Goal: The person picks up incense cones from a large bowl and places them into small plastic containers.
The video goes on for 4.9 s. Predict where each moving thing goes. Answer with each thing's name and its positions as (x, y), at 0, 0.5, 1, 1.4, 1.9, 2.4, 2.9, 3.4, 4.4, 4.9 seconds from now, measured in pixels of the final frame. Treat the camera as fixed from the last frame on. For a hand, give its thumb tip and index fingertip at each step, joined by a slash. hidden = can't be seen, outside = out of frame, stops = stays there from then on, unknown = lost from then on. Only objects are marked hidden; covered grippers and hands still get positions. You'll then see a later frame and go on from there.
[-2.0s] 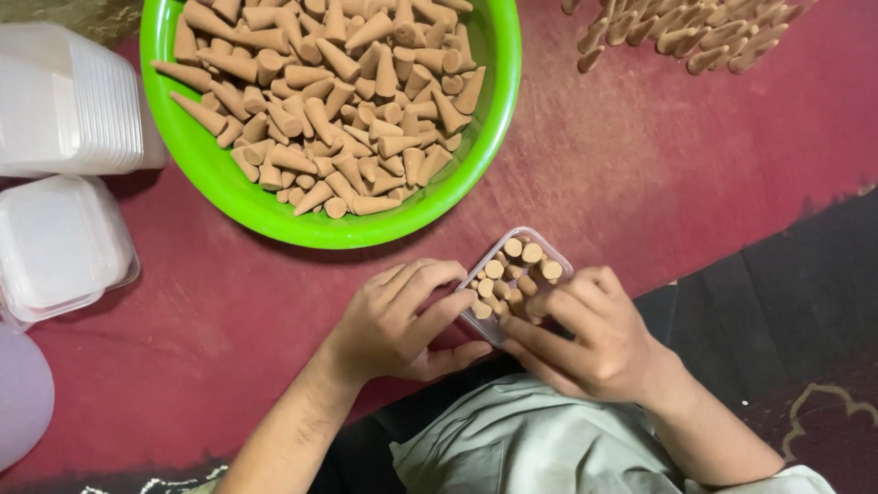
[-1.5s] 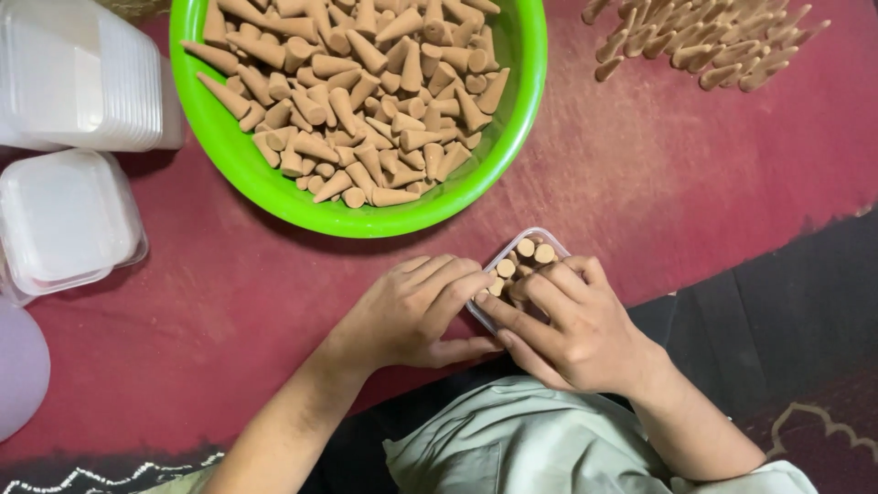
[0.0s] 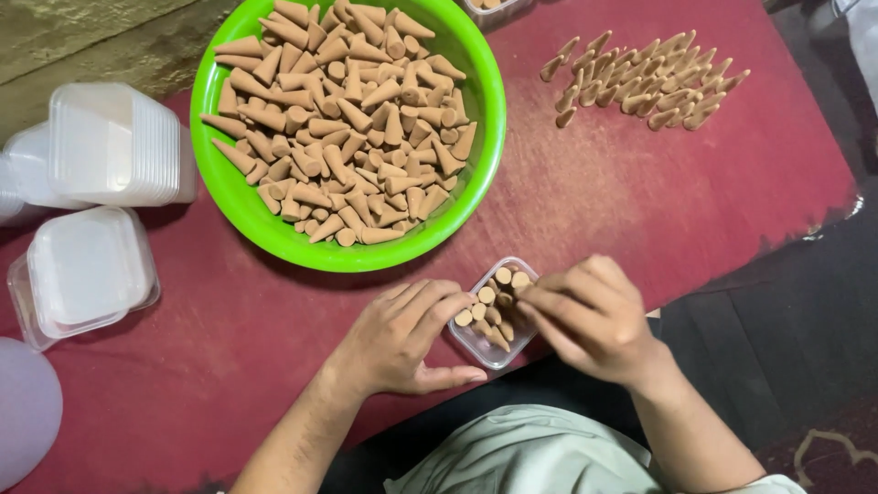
tan incense cone: (565, 118) (565, 118) (565, 118) (565, 118) (594, 127) (594, 279) (525, 311) (514, 294) (504, 290) hidden
left hand: (487, 377)/(478, 296) (459, 324)/(452, 287) (511, 286)/(504, 268) (582, 131)/(586, 114) (599, 130)/(598, 131) (586, 276)/(599, 275) (491, 352)/(484, 335) (486, 377)/(479, 337) (488, 372)/(479, 331) (494, 373)/(485, 335)
right hand: (524, 305)/(520, 298) (594, 234)/(593, 222) (596, 240)/(593, 227) (605, 239)/(601, 225) (609, 235)/(605, 220) (592, 290)/(598, 271) (543, 326)/(544, 314) (524, 298)/(522, 298) (511, 294)/(507, 291) (586, 253)/(587, 243)

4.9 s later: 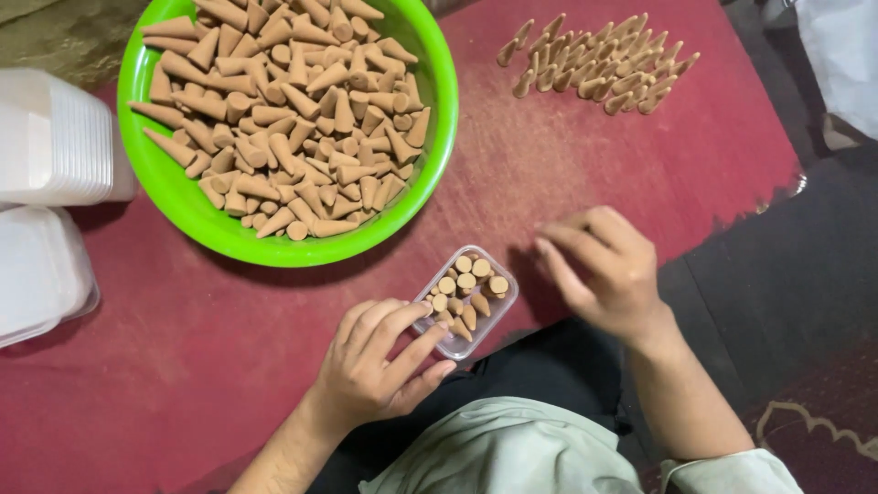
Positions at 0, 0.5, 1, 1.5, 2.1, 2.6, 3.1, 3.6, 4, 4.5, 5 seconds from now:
tan incense cone: (616, 103) (612, 106) (541, 276) (461, 298) (452, 300) (462, 300) hidden hidden hidden hidden hidden
tan incense cone: hidden hidden (628, 101) (628, 101) (628, 101) (628, 101) (628, 101) (628, 101) (619, 115) (512, 292) (497, 306)
left hand: (450, 367)/(442, 328) (456, 367)/(444, 324) (458, 368)/(447, 322) (448, 366)/(436, 320) (446, 365)/(438, 316) (451, 364)/(444, 314) (454, 362)/(439, 320) (459, 369)/(442, 318) (457, 361)/(442, 315) (465, 371)/(451, 300) (481, 389)/(466, 298)
right hand: (539, 241)/(540, 231) (616, 107)/(622, 93) (547, 273)/(535, 254) (486, 309)/(465, 294) (466, 303)/(455, 309) (464, 309)/(469, 309) (493, 298)/(492, 277) (639, 116)/(660, 82) (616, 119)/(631, 118) (515, 307)/(520, 284) (510, 313)/(505, 304)

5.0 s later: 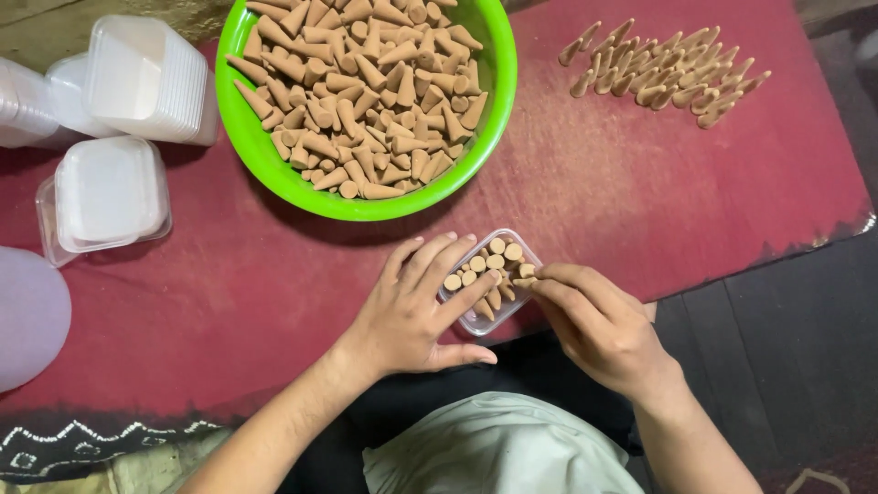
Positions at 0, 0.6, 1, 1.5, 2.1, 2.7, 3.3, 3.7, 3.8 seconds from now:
tan incense cone: (524, 283) (491, 287) (468, 278) hidden hidden hidden hidden hidden hidden
tan incense cone: (648, 95) (648, 95) (648, 95) (648, 95) (648, 95) (645, 97) (488, 281) (471, 291) (469, 291)
tan incense cone: (663, 99) (663, 99) (663, 99) (663, 99) (663, 99) hidden hidden (478, 307) (487, 310)
left hand: (496, 362)/(495, 273) (461, 341)/(498, 273) (429, 313)/(488, 268) (427, 308)/(478, 258) (432, 250)/(466, 228) (419, 244)/(454, 226) (445, 284)/(442, 254) (446, 294)/(450, 280) (446, 294)/(448, 282)
right hand: (536, 292)/(533, 282) (503, 299)/(499, 293) (476, 292)/(474, 284) (470, 289)/(469, 272) (620, 204)/(631, 189) (648, 94)/(654, 85) (491, 283)/(494, 277) (472, 303)/(476, 290) (484, 301)/(487, 290)

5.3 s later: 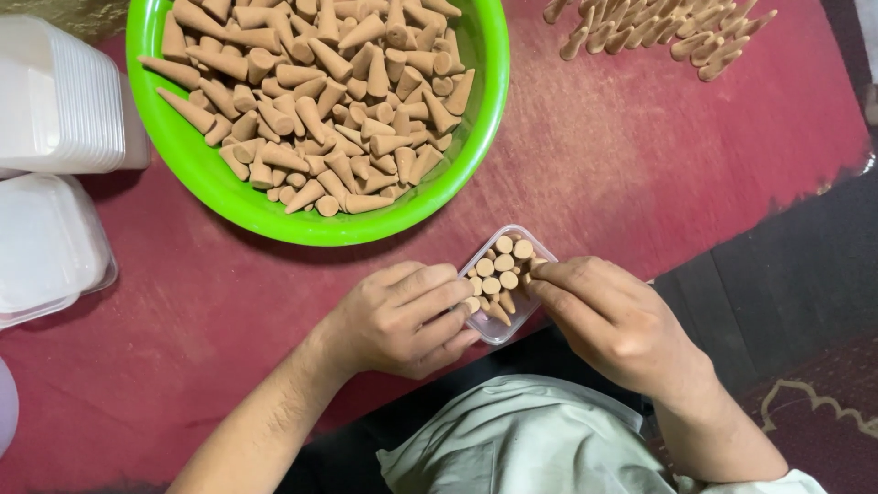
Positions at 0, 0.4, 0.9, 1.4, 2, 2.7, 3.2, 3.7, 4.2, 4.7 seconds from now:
tan incense cone: (705, 54) (705, 54) (705, 54) (705, 54) (706, 76) (549, 274) (518, 278) (512, 281) hidden hidden
left hand: (478, 332)/(469, 311) (482, 340)/(471, 307) (485, 344)/(481, 301) (466, 309)/(465, 270) (458, 301)/(459, 264) (465, 307)/(468, 267) (465, 311)/(471, 269) (464, 296)/(459, 260) (448, 281)/(449, 266) (602, 78)/(602, 49)
right hand: (536, 280)/(530, 288) (526, 294)/(529, 296) (560, 284)/(554, 276) (717, 78)/(736, 49) (705, 85)/(723, 78) (559, 288)/(556, 270) (540, 276)/(525, 278) (538, 295)/(524, 284) (539, 288)/(541, 275) (676, 181)/(673, 179)

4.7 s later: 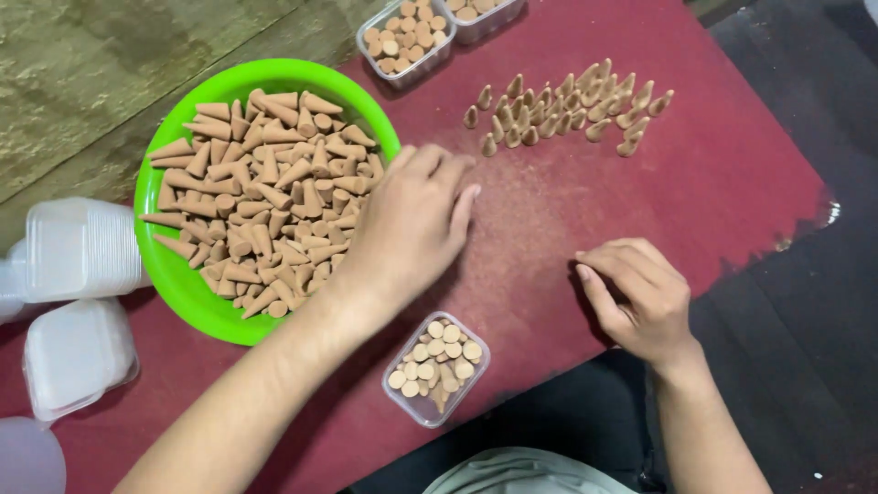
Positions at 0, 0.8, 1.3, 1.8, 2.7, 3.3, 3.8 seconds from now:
tan incense cone: (490, 144) (500, 203) (448, 354) (386, 391) (336, 392) (423, 426) (481, 373)
tan incense cone: (498, 130) (508, 182) (449, 341) (425, 377) (410, 371) hidden hidden
left hand: (470, 191)/(470, 167) (488, 191)/(499, 185) (431, 343)/(443, 336) (357, 397)/(357, 381) (318, 405)/(315, 401) (388, 441)/(390, 442) (434, 382)/(394, 330)
right hand: (579, 263)/(575, 261) (602, 267)/(592, 263) (469, 349)/(465, 346) (438, 384)/(437, 370) (427, 387)/(411, 374) (441, 432)/(442, 414) (496, 380)/(497, 368)

